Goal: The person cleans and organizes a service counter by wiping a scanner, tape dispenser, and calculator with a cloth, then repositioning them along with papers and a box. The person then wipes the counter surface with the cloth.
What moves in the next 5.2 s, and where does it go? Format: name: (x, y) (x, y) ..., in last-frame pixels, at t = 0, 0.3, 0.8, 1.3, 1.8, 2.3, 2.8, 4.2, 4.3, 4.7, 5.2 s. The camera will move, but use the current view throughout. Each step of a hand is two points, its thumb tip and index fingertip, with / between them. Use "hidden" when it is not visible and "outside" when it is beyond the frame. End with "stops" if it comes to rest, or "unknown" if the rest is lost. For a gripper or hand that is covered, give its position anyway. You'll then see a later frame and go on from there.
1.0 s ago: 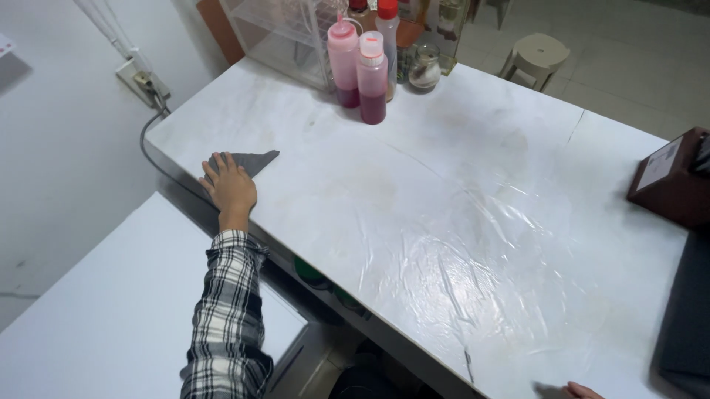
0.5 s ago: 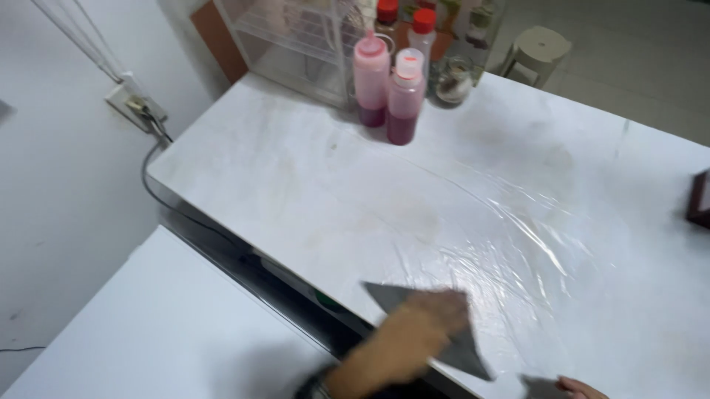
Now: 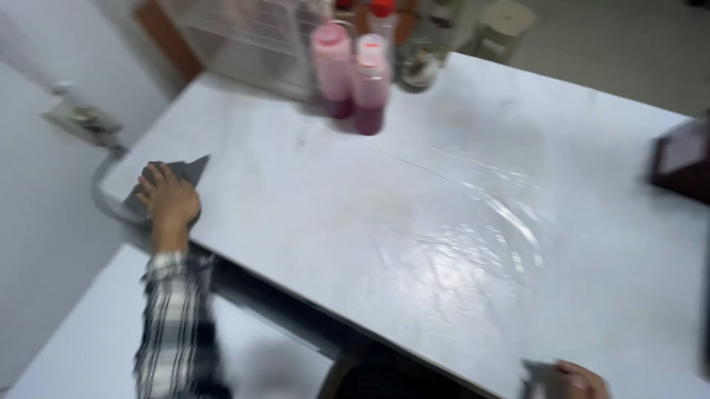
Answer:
gray cleaning cloth: (169, 183) (402, 272) (542, 323) outside outside outside (618, 391) (661, 287) (658, 287) (644, 261) (610, 389)
black desktop calculator: hidden outside outside outside outside outside (707, 363) outside outside outside outside
left hand: (196, 184)/(176, 165) (412, 292)/(423, 260) (561, 355)/(584, 322) outside outside outside (653, 351)/(629, 318) (700, 237)/(709, 215) (699, 237)/outside (664, 230)/(662, 204) (607, 375)/(603, 359)
right hand: (575, 381)/(566, 379) outside/(613, 386) outside outside outside outside outside outside outside outside outside/(677, 385)

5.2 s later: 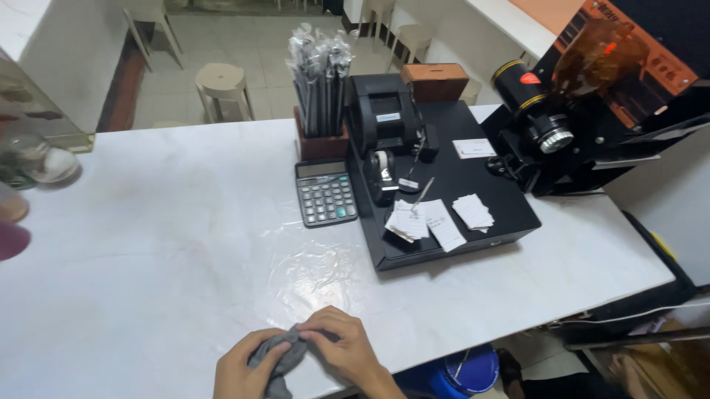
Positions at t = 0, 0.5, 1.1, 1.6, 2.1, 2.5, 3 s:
gray cleaning cloth: (278, 357) (252, 363) (284, 313) (276, 309) (276, 312) (229, 230) (249, 278)
left hand: (285, 343)/(282, 331) (249, 353)/(256, 333) (242, 359)/(237, 326) (257, 339)/(251, 308) (267, 336)/(259, 324) (157, 247)/(168, 227) (137, 367)/(140, 357)
right hand: (308, 333)/(303, 323) (274, 376)/(275, 364) (321, 328)/(325, 312) (297, 313)/(310, 281) (304, 304)/(309, 299) (309, 229)/(308, 224) (219, 267)/(232, 240)

